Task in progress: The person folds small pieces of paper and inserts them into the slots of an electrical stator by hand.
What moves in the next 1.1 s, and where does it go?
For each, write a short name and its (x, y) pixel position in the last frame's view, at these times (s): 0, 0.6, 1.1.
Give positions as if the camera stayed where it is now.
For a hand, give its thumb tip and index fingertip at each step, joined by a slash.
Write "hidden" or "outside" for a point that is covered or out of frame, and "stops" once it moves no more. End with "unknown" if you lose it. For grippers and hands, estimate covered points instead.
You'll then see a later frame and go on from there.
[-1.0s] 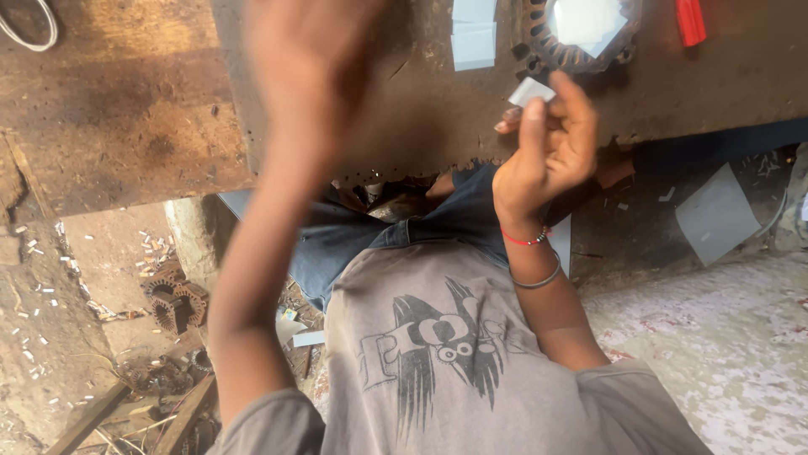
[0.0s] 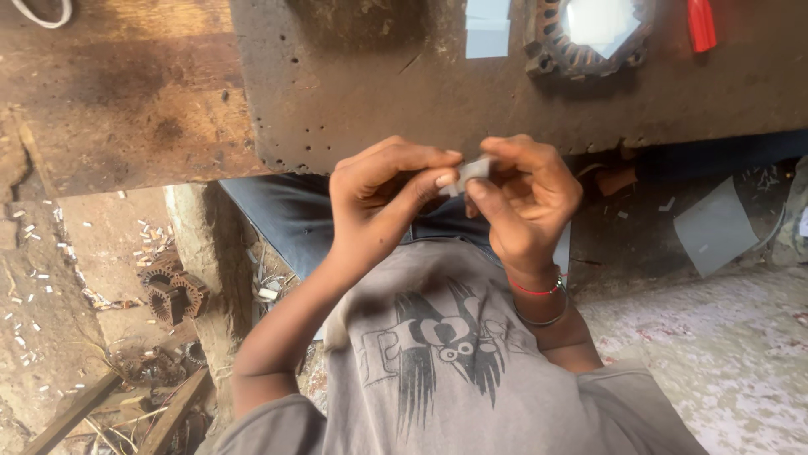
left hand: (447, 175)/(450, 156) (440, 195)/(449, 173) (438, 197)/(448, 175)

